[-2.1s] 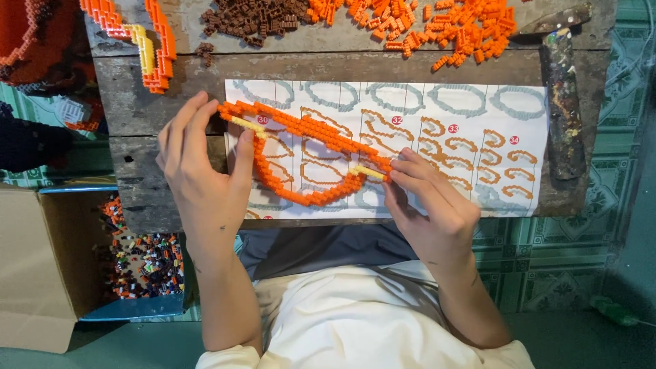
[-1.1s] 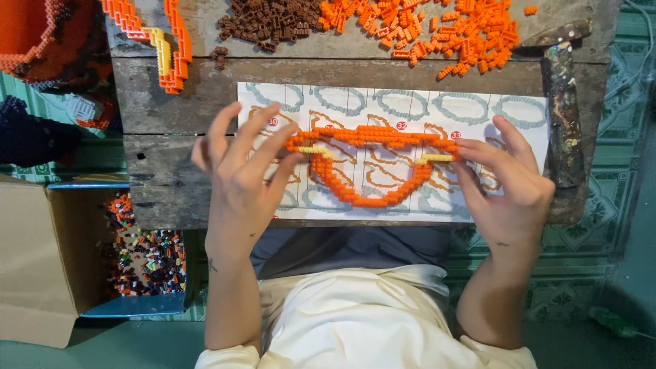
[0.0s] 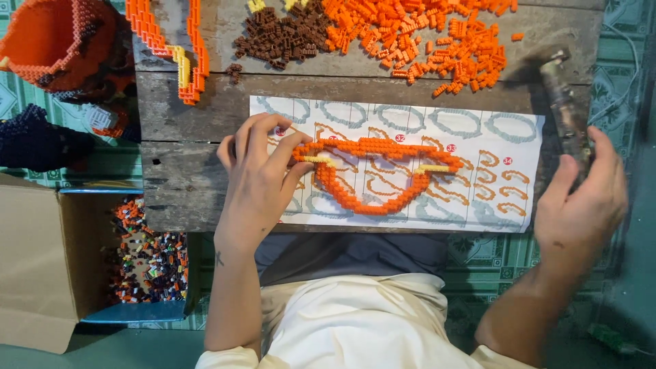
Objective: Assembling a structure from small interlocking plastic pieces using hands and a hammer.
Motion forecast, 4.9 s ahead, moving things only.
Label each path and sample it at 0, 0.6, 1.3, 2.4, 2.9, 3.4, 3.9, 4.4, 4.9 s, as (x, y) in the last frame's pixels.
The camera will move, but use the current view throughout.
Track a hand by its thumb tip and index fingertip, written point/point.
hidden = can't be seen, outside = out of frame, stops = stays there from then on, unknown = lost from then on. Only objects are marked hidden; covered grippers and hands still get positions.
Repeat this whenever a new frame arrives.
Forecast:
worn dark hammer: (570, 119) (366, 187) (351, 184) (344, 175) (353, 171) (361, 169) (379, 171) (371, 166) (376, 168)
right hand: (567, 164)/(593, 130) (404, 229)/(398, 201) (386, 228)/(377, 200) (376, 220)/(368, 190) (379, 218)/(376, 191) (389, 215)/(385, 188) (400, 215)/(399, 187) (395, 214)/(391, 188) (401, 215)/(398, 189)

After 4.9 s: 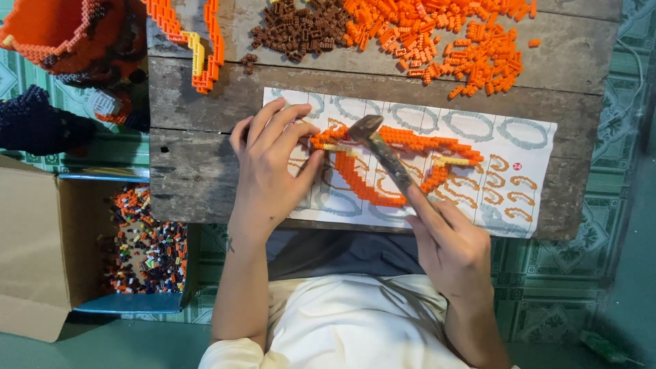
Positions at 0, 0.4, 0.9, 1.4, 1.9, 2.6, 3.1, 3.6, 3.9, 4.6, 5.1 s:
worn dark hammer: (395, 169) (408, 170) (418, 171) (424, 172) (437, 175) (442, 179) (448, 180) (448, 178) (459, 187) (451, 185) (454, 185)
left hand: (320, 157)/(315, 138) (318, 157)/(315, 139) (317, 156)/(315, 139) (317, 156)/(315, 139) (318, 155)/(315, 139) (317, 155)/(315, 138) (316, 155)/(314, 138) (315, 156)/(313, 140) (315, 155)/(313, 139) (312, 156)/(315, 124) (385, 174)/(385, 130)
right hand: (412, 217)/(411, 191) (422, 218)/(424, 192) (430, 219)/(434, 195) (433, 220)/(439, 197) (446, 225)/(454, 201) (449, 228)/(458, 204) (452, 230)/(464, 205) (455, 228)/(465, 203) (461, 235)/(472, 212) stops

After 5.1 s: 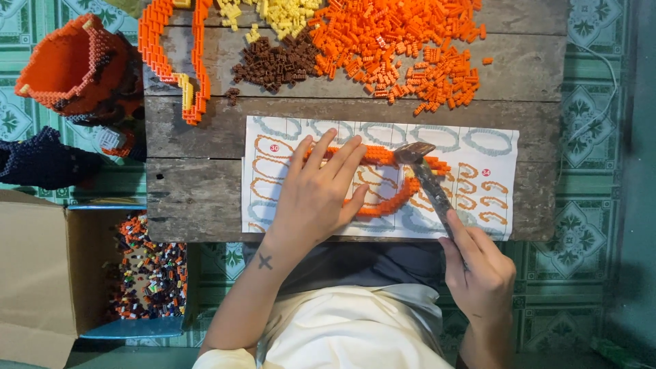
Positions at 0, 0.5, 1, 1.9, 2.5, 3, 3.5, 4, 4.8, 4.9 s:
worn dark hammer: (434, 191) (448, 191) (451, 194) (462, 198) (454, 192) (468, 203) (472, 206) (468, 214) (451, 216) (447, 213)
left hand: (364, 184)/(359, 144) (356, 174)/(359, 142) (353, 172)/(358, 143) stops
right hand: (447, 239)/(451, 214) (455, 240)/(462, 214) (458, 242)/(465, 215) (464, 245)/(473, 220) (462, 241)/(469, 213) (472, 251)/(482, 225) (477, 254)/(486, 227) (473, 261)/(480, 236) (458, 260)/(463, 239) (457, 258)/(462, 237)

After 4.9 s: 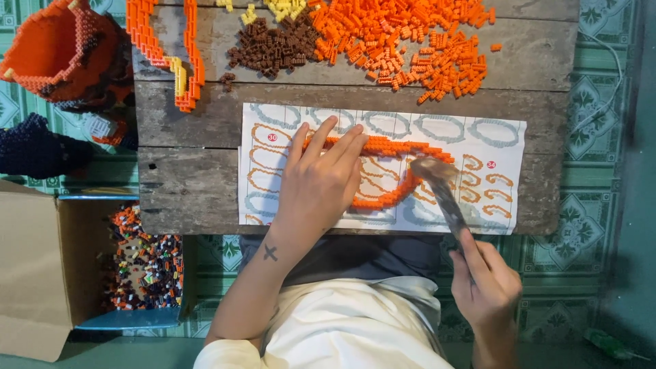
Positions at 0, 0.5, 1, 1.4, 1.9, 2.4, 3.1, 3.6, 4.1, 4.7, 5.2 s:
worn dark hammer: (449, 207) (450, 226) (440, 234) (433, 241) (425, 247) (403, 242) (386, 232) (382, 226) (369, 217) (359, 203) (356, 198)
left hand: (355, 161)/(361, 133) (356, 160)/(361, 131) (356, 159)/(362, 131) (355, 160)/(360, 131) (355, 159)/(361, 132) (345, 161)/(362, 132) (337, 155)/(347, 123) (305, 166)/(308, 132) stops
right hand: (458, 252)/(465, 232) (462, 265)/(464, 247) (458, 274)/(458, 256) (450, 278)/(449, 262) (440, 280)/(439, 265) (424, 275)/(423, 264) (410, 271)/(407, 254) (405, 266)/(402, 245) (394, 257)/(389, 236) (386, 249)/(382, 224) (379, 244)/(375, 218)

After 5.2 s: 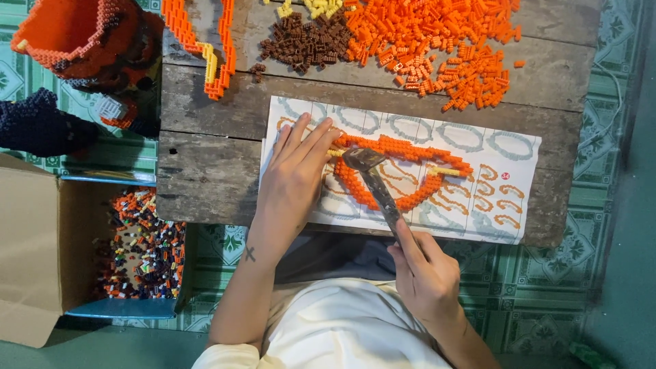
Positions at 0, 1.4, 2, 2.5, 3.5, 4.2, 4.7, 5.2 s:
orange and yellow brick ring: (394, 150) (392, 150) (403, 166) (421, 183) (408, 254) (405, 260) (400, 265) (408, 263)
worn dark hammer: (383, 198) (547, 188) (541, 183) (561, 187) stops
left hand: (327, 163)/(336, 129) (329, 163)/(334, 144) (323, 170)/(335, 152) (337, 172)/(351, 158) (392, 243)/(388, 208) (398, 287)/(392, 256) (395, 293)/(388, 263) (394, 292)/(387, 265)
right hand: (394, 245)/(396, 219) (536, 228)/(562, 199) (532, 240)/(540, 195) (464, 211)/(523, 166) (452, 239)/(458, 239) (427, 244)/(434, 245) (426, 246)/(429, 247) (395, 274)/(403, 275)

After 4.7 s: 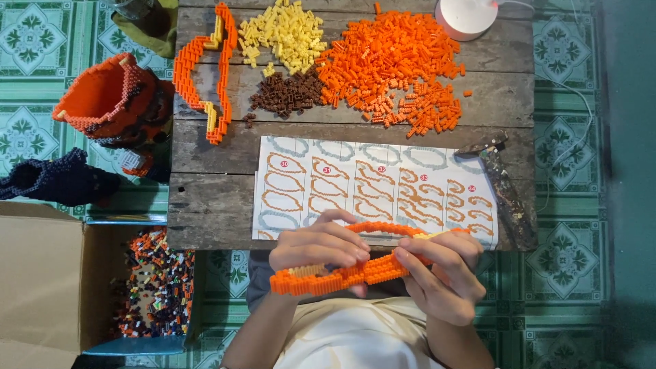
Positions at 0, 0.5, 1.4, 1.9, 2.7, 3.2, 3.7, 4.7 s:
orange and yellow brick ring: (369, 270) (371, 265) (375, 271) (370, 280) (372, 279) (372, 279) (386, 280) (374, 277)
left hand: (366, 294)/(352, 264) (364, 292)/(352, 266) (355, 294)/(351, 285) (366, 320)/(360, 289) (366, 298)/(365, 288) (368, 295)/(365, 288) (372, 306)/(373, 298) (363, 302)/(354, 274)
right hand: (395, 254)/(395, 252) (363, 277)/(368, 275) (378, 293)/(371, 293) (376, 294)/(371, 294) (365, 289)/(373, 289) (366, 288)/(373, 293) (382, 302)/(392, 295) (379, 295)/(385, 287)

